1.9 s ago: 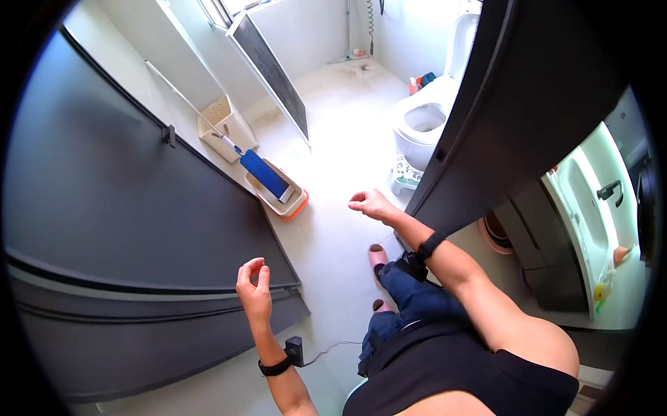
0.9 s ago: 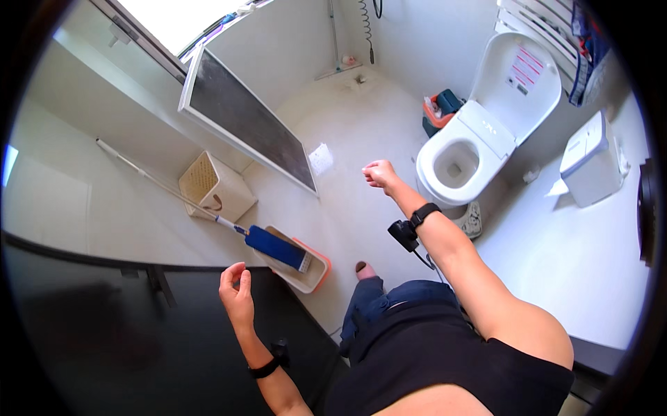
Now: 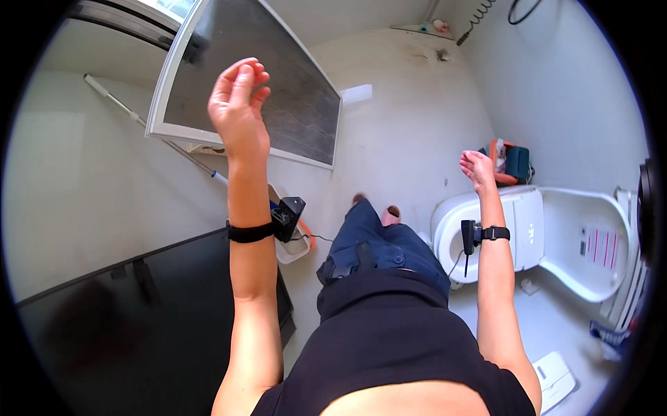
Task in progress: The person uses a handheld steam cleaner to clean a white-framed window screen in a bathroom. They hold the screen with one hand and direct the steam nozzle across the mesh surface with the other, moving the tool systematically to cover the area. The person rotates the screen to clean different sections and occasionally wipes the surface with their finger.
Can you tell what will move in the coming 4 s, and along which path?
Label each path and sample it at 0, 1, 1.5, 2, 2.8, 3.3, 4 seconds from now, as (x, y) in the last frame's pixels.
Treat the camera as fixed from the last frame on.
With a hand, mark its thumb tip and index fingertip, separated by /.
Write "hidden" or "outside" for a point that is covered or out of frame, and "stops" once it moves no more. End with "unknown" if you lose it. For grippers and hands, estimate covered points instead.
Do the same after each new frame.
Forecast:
handheld spray nozzle with coiled hose: (463, 38) (463, 38) (463, 38) (500, 10) (425, 36) (438, 26) (470, 61)
right hand: (467, 151)/(465, 152) (527, 80)/(527, 80) outside outside (545, 22)/(534, 9) outside (508, 30)/(500, 22)

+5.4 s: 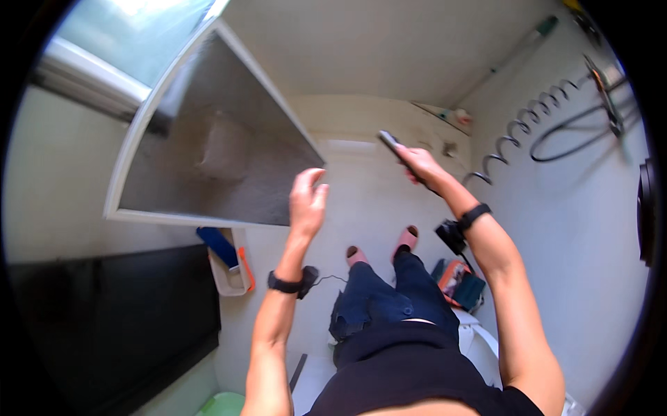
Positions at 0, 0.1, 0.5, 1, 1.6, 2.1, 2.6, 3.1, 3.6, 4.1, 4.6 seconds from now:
white-framed window screen: (219, 146) (219, 146) (221, 144) (253, 118) (340, 58) (352, 52) stops
handheld spray nozzle with coiled hose: (401, 154) (421, 165) (426, 202) (429, 188) (434, 171) (433, 164) (448, 117) (437, 114) (443, 111) (440, 109) (433, 89)
left hand: (324, 185)/(322, 172) (248, 185)/(239, 168) (136, 161)/(117, 158) (175, 116)/(165, 114) (287, 25)/(264, 10) (326, 4)/outside (252, 37)/(241, 19) (258, 42)/(254, 25) (248, 45)/(246, 28) stops
right hand: (397, 147)/(403, 164) (418, 157)/(419, 173) (421, 192)/(424, 206) (429, 182)/(430, 197) (443, 159)/(438, 179) (444, 154)/(438, 170) (457, 122)/(459, 137) (430, 128)/(439, 133) (457, 97)/(443, 115) (446, 120)/(457, 116) (436, 97)/(448, 100)

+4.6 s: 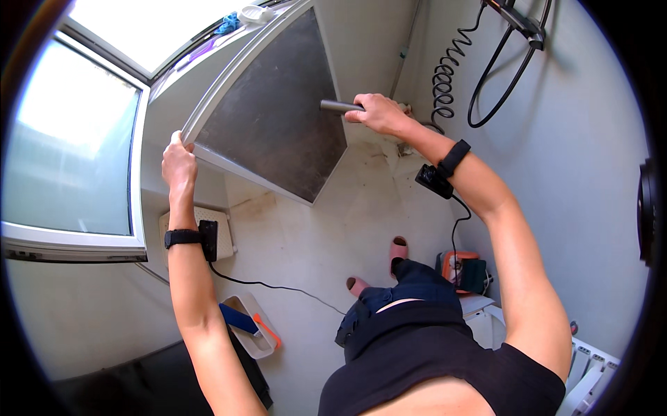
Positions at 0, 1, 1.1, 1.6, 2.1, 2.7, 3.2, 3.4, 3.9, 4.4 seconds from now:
white-framed window screen: (279, 109) (276, 112) (277, 112) (276, 113) (281, 116) (285, 115) (282, 114) (278, 116) (276, 119) (272, 121)
handheld spray nozzle with coiled hose: (349, 108) (356, 111) (356, 101) (352, 102) (349, 108) (354, 115) (388, 159) (387, 175) (367, 199) (394, 180)
left hand: (185, 145)/(179, 131) (181, 143)/(175, 130) (182, 142)/(176, 128) (179, 140)/(172, 124) (184, 145)/(177, 122) (185, 144)/(179, 121) (179, 145)/(175, 122) (173, 140)/(170, 121) (172, 138)/(170, 120) (168, 146)/(168, 126)
right hand: (348, 116)/(363, 111) (354, 113)/(364, 117) (357, 103)/(367, 109) (351, 105)/(361, 111) (348, 112)/(357, 118) (352, 121)/(361, 127) (388, 159)/(400, 166) (386, 177)/(396, 183) (365, 201)/(376, 203) (386, 188)/(393, 194)

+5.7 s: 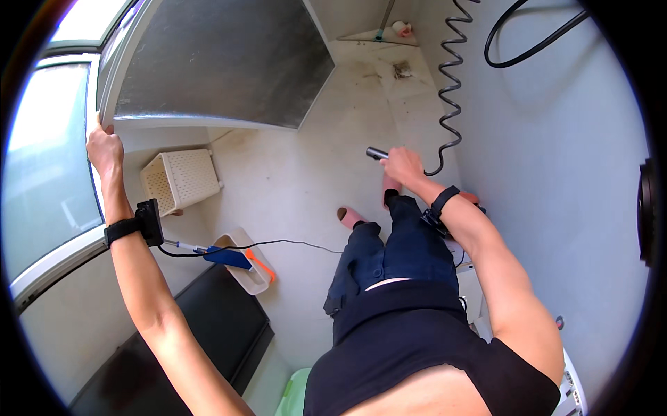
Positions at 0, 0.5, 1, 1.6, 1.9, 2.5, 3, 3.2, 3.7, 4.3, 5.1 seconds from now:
white-framed window screen: (224, 57) (222, 60) (226, 60) (224, 69) (226, 70) (228, 71) (226, 69) (228, 70) (227, 70) (230, 59) (233, 49)
handheld spray nozzle with coiled hose: (386, 157) (418, 133) (411, 142) (415, 142) (396, 159) (420, 134) (377, 149) (396, 119) (348, 140) (375, 82) (352, 78)
left hand: (106, 127)/(101, 108) (102, 134)/(100, 112) (104, 130)/(100, 110) (109, 133)/(102, 113) (109, 133)/(102, 113) (111, 133)/(104, 112) (109, 136)/(104, 115) (112, 133)/(108, 111) (111, 133)/(107, 113) (115, 131)/(111, 111) (121, 123)/(117, 105)
right hand: (393, 153)/(401, 154) (415, 136)/(424, 143) (410, 145)/(419, 147) (415, 147)/(422, 149) (400, 159)/(408, 160) (419, 137)/(427, 142) (381, 147)/(390, 147) (393, 126)/(402, 130) (348, 146)/(359, 144) (367, 93)/(376, 100) (350, 85)/(359, 93)

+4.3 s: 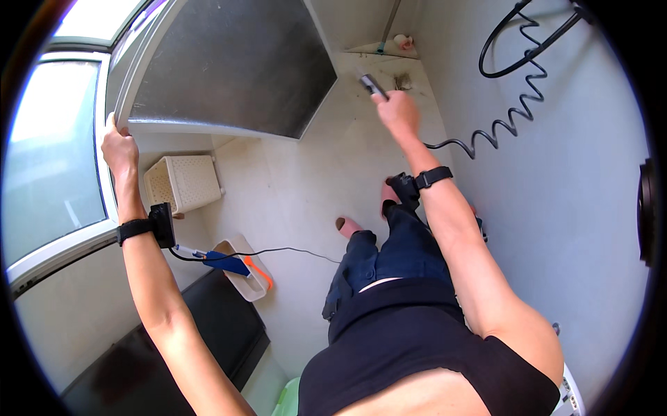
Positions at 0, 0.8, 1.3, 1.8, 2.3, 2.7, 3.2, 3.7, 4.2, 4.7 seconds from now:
white-framed window screen: (235, 64) (238, 54) (231, 62) (232, 61) (256, 67) (317, 82) (368, 94) (363, 89) (369, 94) (377, 94)
handheld spray nozzle with coiled hose: (377, 92) (355, 88) (284, 116) (322, 94) (333, 41) (402, 55) (463, 73) (460, 60) (465, 61) (454, 59)
left hand: (117, 131)/(114, 111) (124, 124)/(120, 106) (120, 129)/(116, 111) (123, 127)/(119, 109) (176, 146)/(160, 131) (331, 177)/(321, 160) (354, 102)/(365, 92) (361, 108)/(380, 97) (359, 115)/(381, 104) (313, 127)/(307, 122)
right hand: (369, 102)/(378, 110) (352, 94)/(361, 102) (288, 120)/(302, 121) (317, 99)/(332, 104) (311, 49)/(328, 54) (384, 71)/(394, 76) (449, 79)/(449, 79) (444, 78)/(447, 77) (449, 79)/(452, 79) (440, 76)/(442, 82)

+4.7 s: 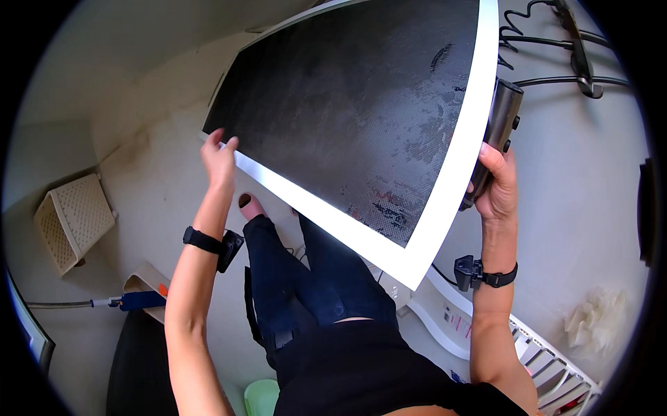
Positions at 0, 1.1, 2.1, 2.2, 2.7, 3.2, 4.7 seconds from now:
white-framed window screen: (354, 114) (306, 130) (199, 192) (199, 189) (197, 190) (205, 189) (190, 190)
handheld spray nozzle with coiled hose: (499, 130) (487, 112) (232, 172) (228, 167) (225, 164) (238, 169) (312, 116)
left hand: (234, 138)/(222, 130) (201, 191)/(208, 186) (192, 218)/(191, 223) (195, 221)/(194, 227) (206, 212)/(206, 217) (185, 240)/(185, 246) (158, 294)/(156, 290)
right hand: (483, 146)/(468, 140) (468, 129)/(454, 121) (244, 162)/(234, 156) (239, 156)/(234, 152) (238, 151)/(229, 152) (253, 165)/(244, 158) (307, 120)/(324, 121)

